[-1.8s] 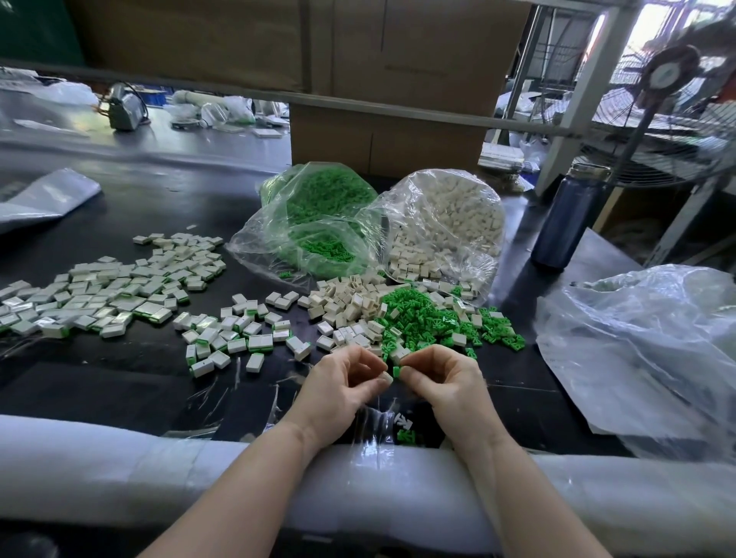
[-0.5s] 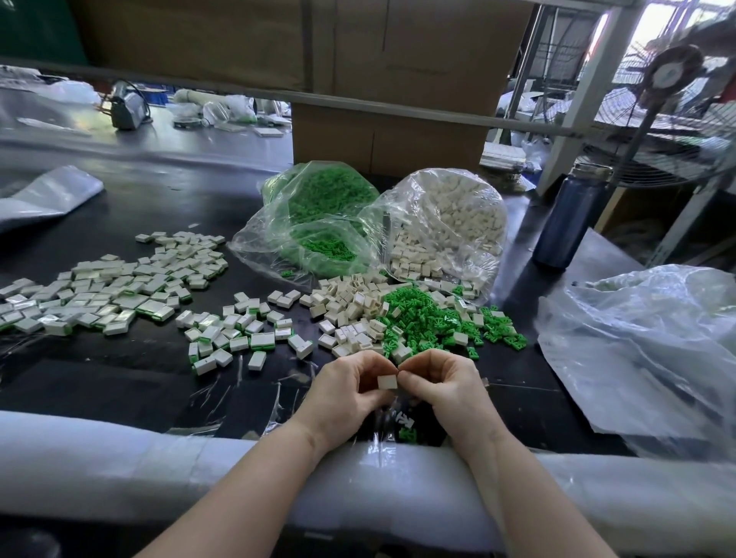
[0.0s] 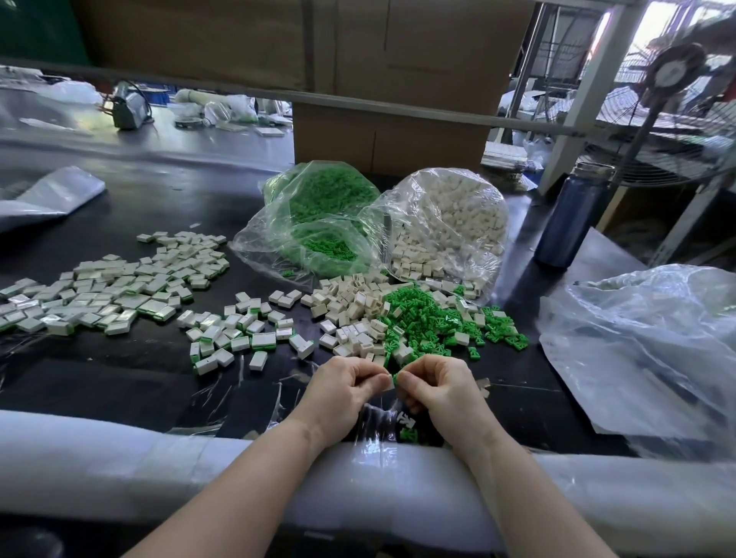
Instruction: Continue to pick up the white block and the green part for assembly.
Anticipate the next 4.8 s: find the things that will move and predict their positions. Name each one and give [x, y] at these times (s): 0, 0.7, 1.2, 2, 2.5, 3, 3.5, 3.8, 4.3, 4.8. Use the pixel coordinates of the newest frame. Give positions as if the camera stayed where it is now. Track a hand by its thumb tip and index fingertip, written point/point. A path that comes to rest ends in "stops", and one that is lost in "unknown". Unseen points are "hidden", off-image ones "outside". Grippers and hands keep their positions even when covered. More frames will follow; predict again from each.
left hand: [392, 376]/[401, 379] [395, 377]/[401, 374] [394, 375]/[403, 369] [397, 388]/[409, 379] stops
right hand: [395, 374]/[394, 382] [389, 376]/[395, 380] [391, 362]/[381, 371] [388, 374]/[375, 380] [390, 378]/[380, 386] stops

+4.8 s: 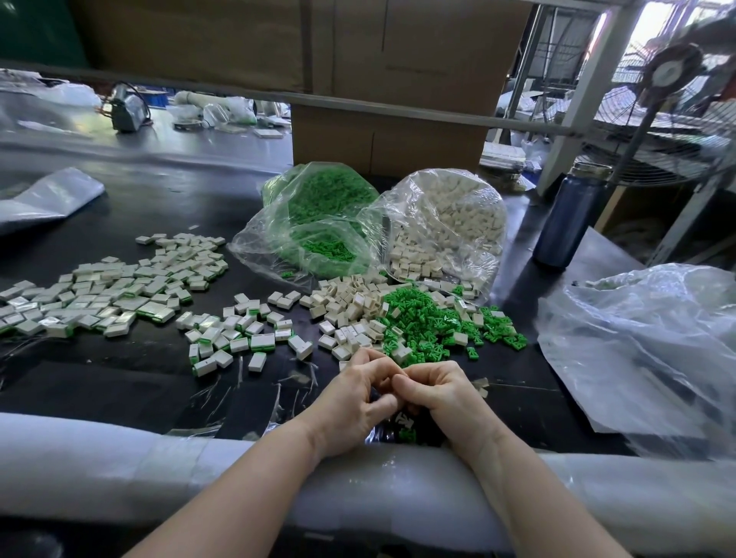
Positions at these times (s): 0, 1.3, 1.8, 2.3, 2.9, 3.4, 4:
white plastic block: hidden [390, 370] [394, 375] [395, 377] [397, 384] [400, 376] [365, 350]
left hand: [398, 393]/[408, 384] [394, 377]/[397, 363] [397, 383]/[394, 372] [400, 385]/[395, 374] [406, 394]/[390, 392] [398, 376]/[395, 375] [364, 353]/[365, 347]
right hand: [389, 379]/[379, 390] [389, 376]/[390, 375] [390, 381]/[389, 382] [392, 380]/[389, 381] [398, 378]/[388, 380] [399, 372]/[395, 369] [404, 364]/[404, 367]

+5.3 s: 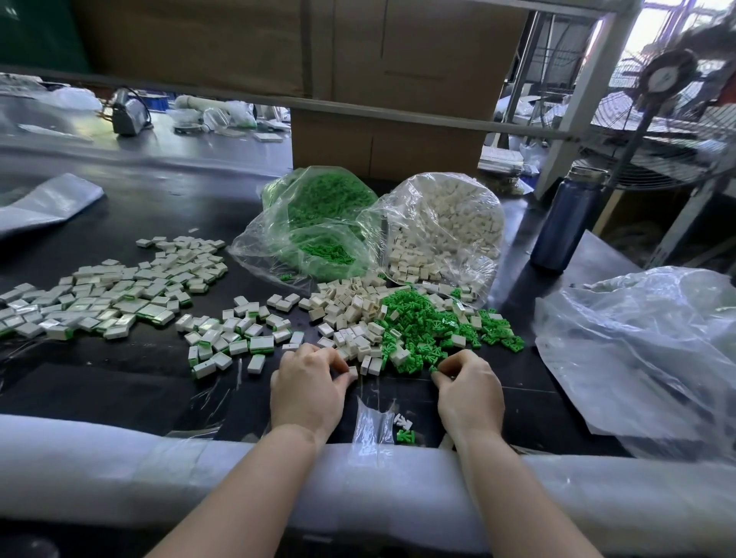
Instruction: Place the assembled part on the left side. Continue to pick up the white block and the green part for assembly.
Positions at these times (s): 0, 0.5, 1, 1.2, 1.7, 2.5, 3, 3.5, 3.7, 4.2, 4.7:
white plastic block: [352, 373] [352, 372] [375, 350] [376, 354] [387, 365] [389, 379] [391, 384] [390, 376] [388, 368] [387, 373] [387, 379]
small green plastic part: hidden [428, 355] [410, 348] [402, 346] [395, 361] [397, 370] [396, 377] [396, 367] [398, 363] [394, 372] [394, 379]
left hand: [353, 361]/[346, 363] [353, 357]/[348, 349] [384, 351]/[388, 342] [384, 354]/[386, 343] [393, 366]/[397, 355] [388, 374]/[401, 371] [392, 381]/[402, 380] [391, 373]/[402, 368] [393, 376]/[400, 360] [390, 367]/[395, 371] [391, 371]/[397, 376]
right hand: [436, 368]/[440, 367] [429, 353]/[419, 345] [406, 349]/[408, 345] [402, 351]/[399, 343] [395, 360]/[395, 355] [393, 379]/[397, 367] [392, 388]/[398, 375] [392, 375]/[398, 365] [396, 363]/[398, 363] [392, 368]/[391, 376] [390, 375]/[393, 384]

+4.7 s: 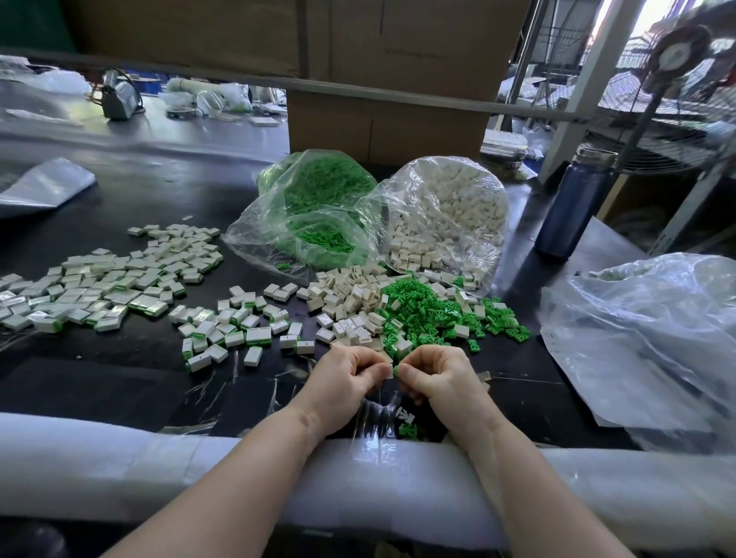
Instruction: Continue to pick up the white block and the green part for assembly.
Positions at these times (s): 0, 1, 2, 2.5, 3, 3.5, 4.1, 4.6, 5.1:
small green plastic part: [396, 372] [395, 357] [396, 355] [394, 368] [395, 374] [394, 367] [393, 359] hidden hidden
left hand: [392, 363]/[399, 368] [389, 352]/[394, 363] [393, 358]/[391, 351] [389, 359]/[394, 361] [391, 364]/[392, 368] [395, 358]/[400, 355] [396, 361]/[402, 354] [399, 373]/[409, 367] [398, 375]/[408, 368]
right hand: [392, 367]/[394, 377] [394, 356]/[394, 364] [396, 356]/[393, 354] [393, 363]/[393, 372] [392, 368]/[394, 377] [391, 358]/[395, 361] [392, 343]/[370, 359] [389, 363]/[377, 371] [390, 366]/[379, 372]

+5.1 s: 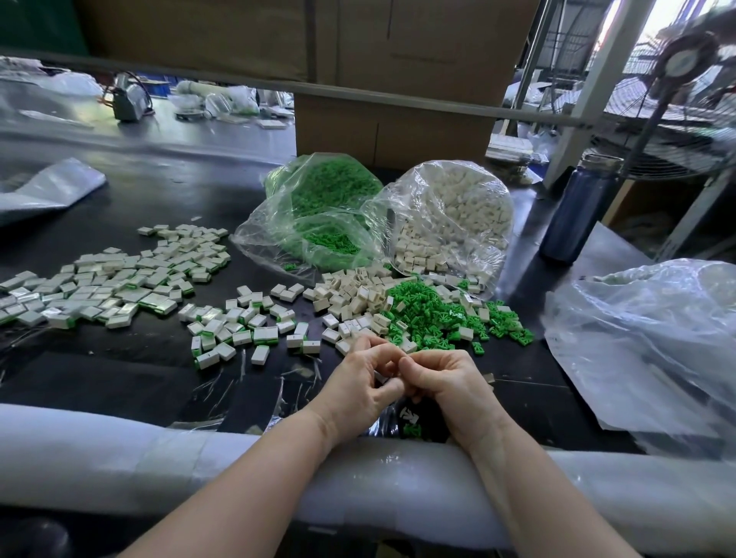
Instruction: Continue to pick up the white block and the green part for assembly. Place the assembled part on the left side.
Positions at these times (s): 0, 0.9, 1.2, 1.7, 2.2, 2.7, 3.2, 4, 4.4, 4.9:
white plastic block: hidden [396, 358] [337, 335] [322, 333] [307, 332] stops
small green plastic part: hidden [400, 358] [340, 331] hidden hidden hidden hidden hidden hidden hidden
white plastic block: hidden hidden [380, 372] [380, 372] [385, 373] [385, 371] [389, 370] [395, 375] [395, 378] [387, 361]
left hand: [403, 376]/[413, 368] [401, 359]/[400, 354] [338, 330]/[343, 317] [338, 340]/[315, 311] [391, 368]/[381, 358] [393, 374]/[392, 365] [397, 370]/[393, 366] [407, 377]/[420, 350] [404, 379]/[417, 355] [392, 362]/[403, 345]
right hand: [396, 367]/[384, 373] [399, 352]/[399, 357] [417, 346]/[418, 350] [434, 357]/[429, 348] [417, 356]/[420, 349] [420, 356]/[421, 355] [416, 354]/[418, 358] [412, 357]/[413, 361] [400, 354]/[407, 355] [407, 355]/[400, 347]

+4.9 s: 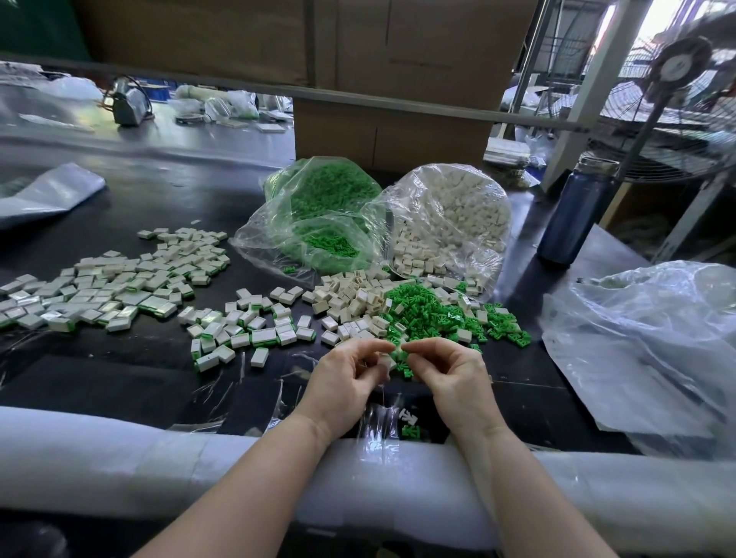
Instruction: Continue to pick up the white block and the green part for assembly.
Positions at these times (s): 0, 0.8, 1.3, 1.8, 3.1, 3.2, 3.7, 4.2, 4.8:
white plastic block: [385, 362] [384, 358] [386, 359] [387, 360] [389, 364] [389, 363] [390, 367] [392, 380] [390, 366]
small green plastic part: [400, 353] [401, 358] [398, 358] [396, 358] [397, 364] [396, 359] [396, 359] [399, 373] [399, 358]
left hand: [391, 363]/[401, 347] [386, 356]/[384, 349] [390, 356]/[392, 352] [385, 357]/[388, 354] [387, 360]/[398, 360] [386, 359]/[395, 358] [390, 362]/[397, 360] [393, 373]/[405, 374] [395, 375]/[398, 358]
right hand: [405, 356]/[399, 349] [401, 358]/[402, 356] [398, 359]/[398, 357] [395, 362]/[396, 361] [396, 363]/[395, 358] [395, 365]/[395, 358] [393, 369]/[397, 364] [389, 383]/[403, 376] [396, 366]/[400, 365]

